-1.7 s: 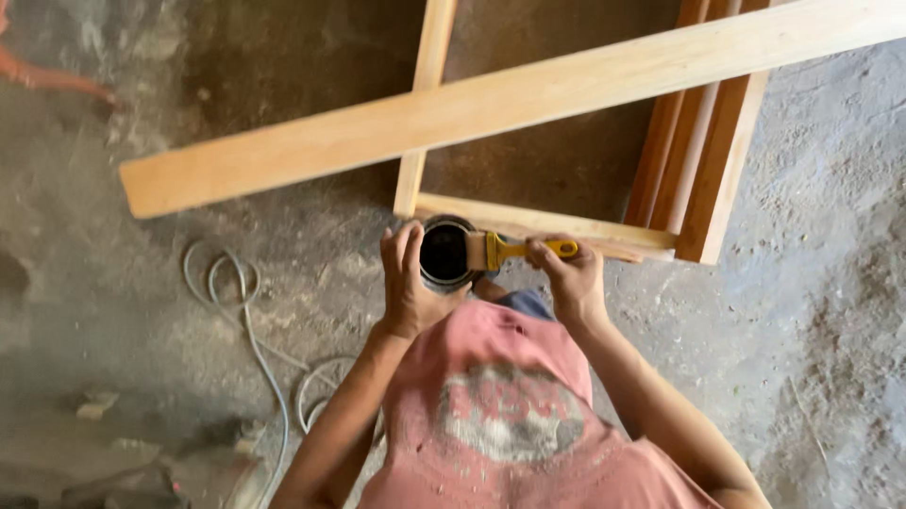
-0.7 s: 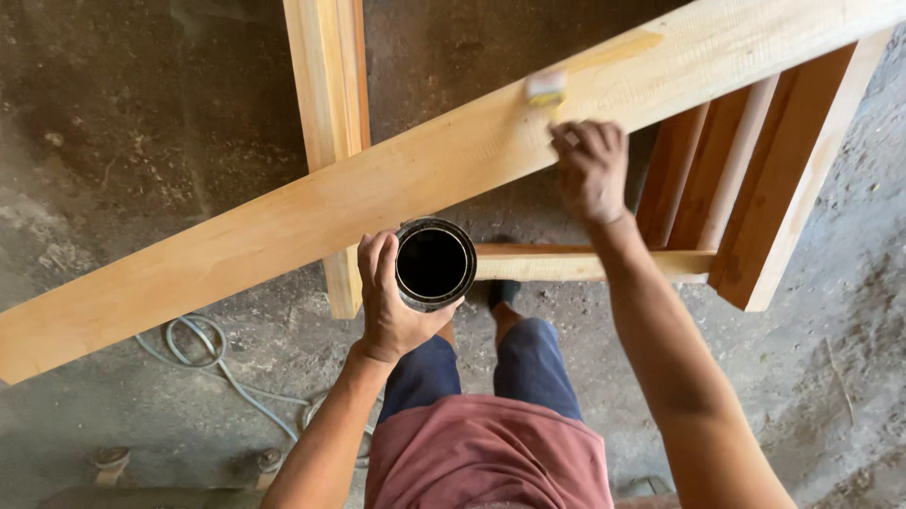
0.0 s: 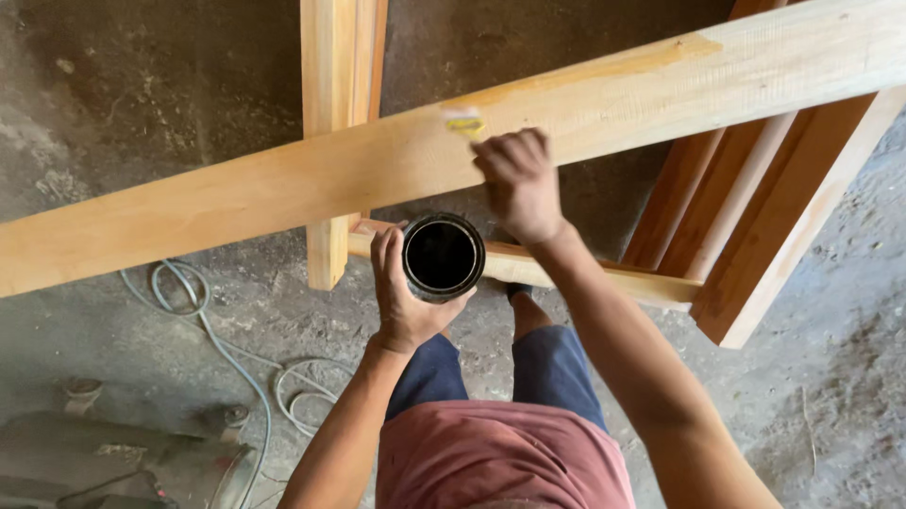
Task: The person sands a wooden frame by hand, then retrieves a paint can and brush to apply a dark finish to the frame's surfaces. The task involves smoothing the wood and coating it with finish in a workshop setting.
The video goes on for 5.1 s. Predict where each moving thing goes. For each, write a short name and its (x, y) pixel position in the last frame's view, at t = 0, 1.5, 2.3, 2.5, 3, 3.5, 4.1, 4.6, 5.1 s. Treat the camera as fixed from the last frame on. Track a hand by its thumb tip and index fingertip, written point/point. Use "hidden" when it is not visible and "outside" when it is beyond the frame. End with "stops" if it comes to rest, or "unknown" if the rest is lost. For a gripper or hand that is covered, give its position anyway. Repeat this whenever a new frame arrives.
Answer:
open can of dark finish: (442, 257) (576, 249) (508, 304) (486, 318) (433, 321) (406, 343) (433, 351) (490, 403) (438, 396)
yellow-handled paintbrush: (470, 136) (690, 176) (586, 191) (536, 207) (521, 201) (498, 208) (582, 239) (602, 330) (439, 277)
left hand: (467, 281)/(395, 234) (589, 274)/(556, 227) (531, 325)/(475, 299) (511, 327)/(450, 309) (460, 334)/(392, 320) (438, 353)/(364, 341) (460, 361)/(394, 354) (512, 400)/(455, 410) (465, 394)/(399, 402)
right hand: (490, 164)/(485, 150) (684, 198)/(682, 190) (584, 228)/(583, 212) (558, 222)/(556, 220) (534, 222)/(533, 216) (508, 222)/(509, 209) (595, 255)/(595, 246) (610, 341)/(611, 334) (461, 283)/(452, 281)

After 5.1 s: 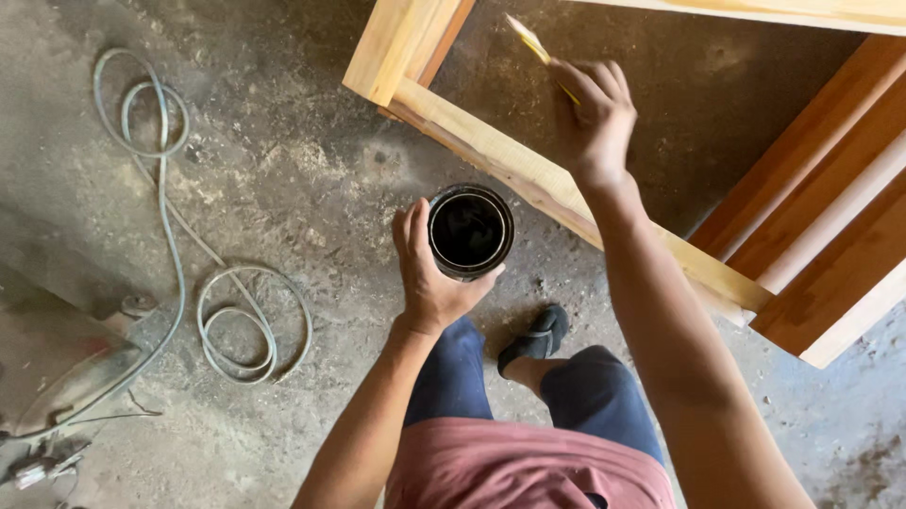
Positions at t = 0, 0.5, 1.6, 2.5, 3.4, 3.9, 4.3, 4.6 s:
open can of dark finish: (469, 230) (479, 148) outside outside outside outside outside outside
yellow-handled paintbrush: (544, 55) (803, 91) hidden outside outside outside outside outside
left hand: (496, 258)/(422, 201) (489, 202)/(444, 93) outside outside outside outside outside outside
right hand: (565, 82)/(560, 65) (801, 115)/(816, 104) unknown

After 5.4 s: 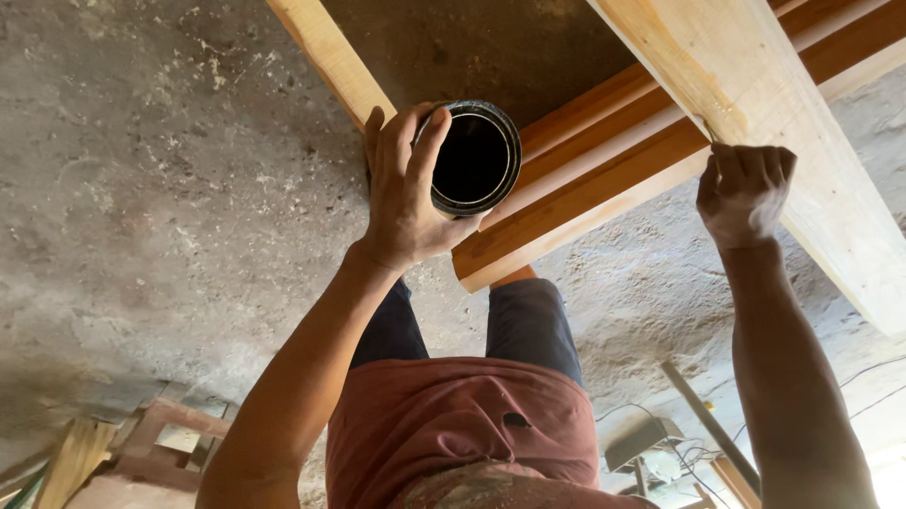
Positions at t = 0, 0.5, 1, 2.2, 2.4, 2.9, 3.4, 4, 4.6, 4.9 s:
open can of dark finish: (470, 157) (420, 129) (431, 90) (655, 111) (683, 123) (748, 178) (765, 226) (837, 240) (852, 211) (828, 197)
yellow-handled paintbrush: (713, 139) outside outside (812, 132) (764, 84) (843, 220) (782, 255) (818, 280) (855, 206) (817, 137)
left hand: (499, 203)/(440, 118) (456, 171)/(383, 78) (458, 142)/(388, 30) (632, 162)/(675, 41) (654, 172)/(714, 61) (712, 216)/(797, 136) (723, 256)/(818, 213) (789, 266)/(898, 224) (805, 243)/(903, 176) (788, 227)/(871, 159)
right hand: (714, 150)/(706, 149) outside outside (794, 140)/(796, 130) (750, 114)/(752, 103) (848, 241)/(848, 237) (782, 243)/(794, 236) (841, 311)/(837, 300) (832, 210)/(841, 203) (796, 158)/(813, 146)

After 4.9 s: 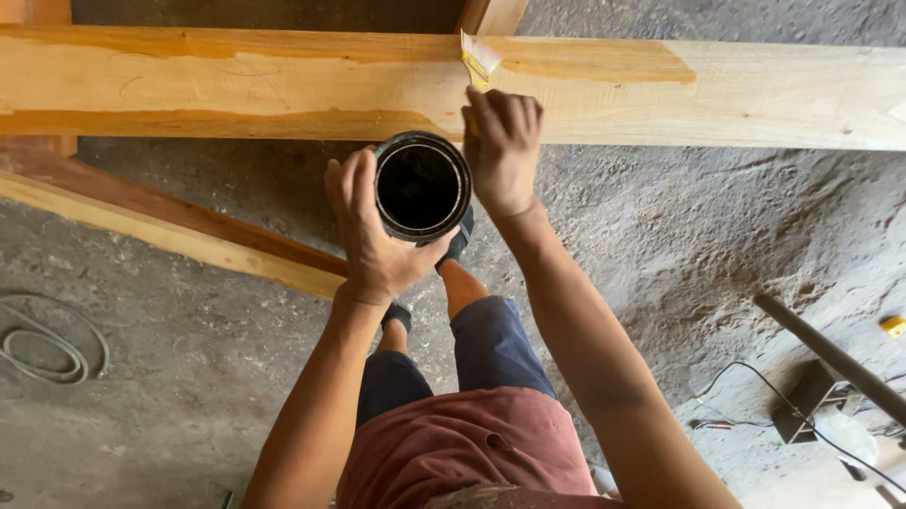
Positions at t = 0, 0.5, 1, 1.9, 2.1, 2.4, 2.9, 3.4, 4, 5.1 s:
open can of dark finish: (420, 185) (423, 189) (466, 208) (896, 112) outside outside outside (773, 187) (568, 282) (414, 318)
yellow-handled paintbrush: (478, 79) (828, 82) (673, 71) outside outside outside outside outside (642, 283) (532, 142)
left hand: (453, 215)/(367, 156) (459, 220)/(372, 160) (493, 242)/(431, 175) (846, 171)/outside (875, 164)/outside (890, 170)/outside (890, 183)/outside (747, 226)/(800, 154) (589, 297)/(574, 268) (453, 321)/(371, 322)
right hand: (479, 111)/(481, 91) (857, 83)/(842, 84) (697, 87)/(694, 79) outside outside outside outside outside (671, 287)/(668, 279) (551, 151)/(547, 144)

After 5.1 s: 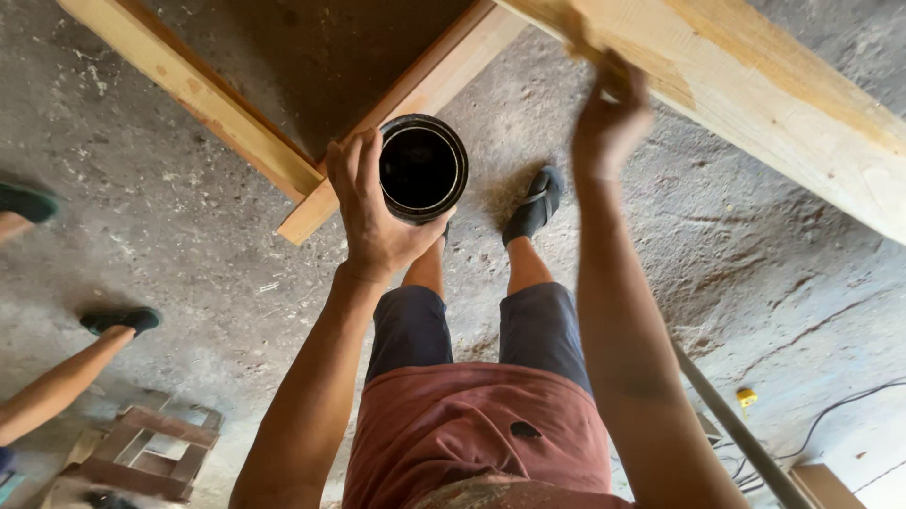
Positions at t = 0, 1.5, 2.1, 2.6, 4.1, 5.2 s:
open can of dark finish: (419, 168) (415, 178) (490, 173) (540, 179) (759, 214) (775, 198)
yellow-handled paintbrush: (593, 55) (617, 71) (641, 94) (677, 151) (801, 268) (888, 243)
left hand: (451, 201)/(377, 137) (450, 207)/(375, 142) (502, 207)/(467, 134) (542, 217)/(533, 134) (723, 245)/(812, 189) (735, 232)/(823, 157)
right hand: (611, 70)/(605, 65) (639, 86)/(630, 94) (643, 124)/(638, 113) (702, 169)/(694, 171) (822, 285)/(820, 278) (881, 255)/(866, 244)

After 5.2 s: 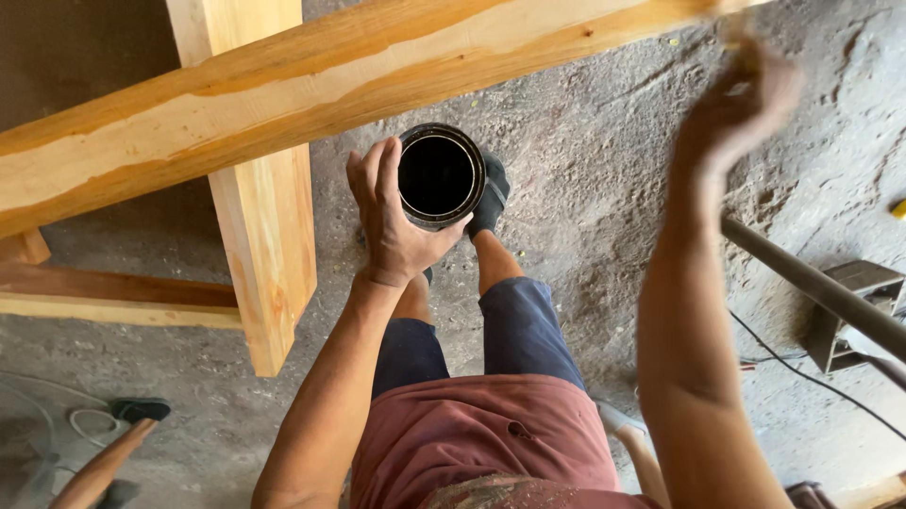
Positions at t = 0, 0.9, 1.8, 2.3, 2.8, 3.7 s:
open can of dark finish: (437, 175) (553, 148) (427, 181) (326, 256) (283, 291) (236, 315)
yellow-handled paintbrush: (738, 31) (819, 50) (579, 91) (484, 116) (457, 138) (272, 258)
left hand: (468, 205)/(395, 144) (563, 191)/(534, 103) (456, 220)/(373, 152) (370, 278)/(262, 243) (333, 306)/(222, 286) (288, 322)/(175, 316)
right hand: (736, 54)/(717, 50) (834, 61)/(801, 63) (607, 103)/(600, 95) (510, 124)/(504, 114) (482, 141)/(470, 140) (314, 292)/(304, 290)

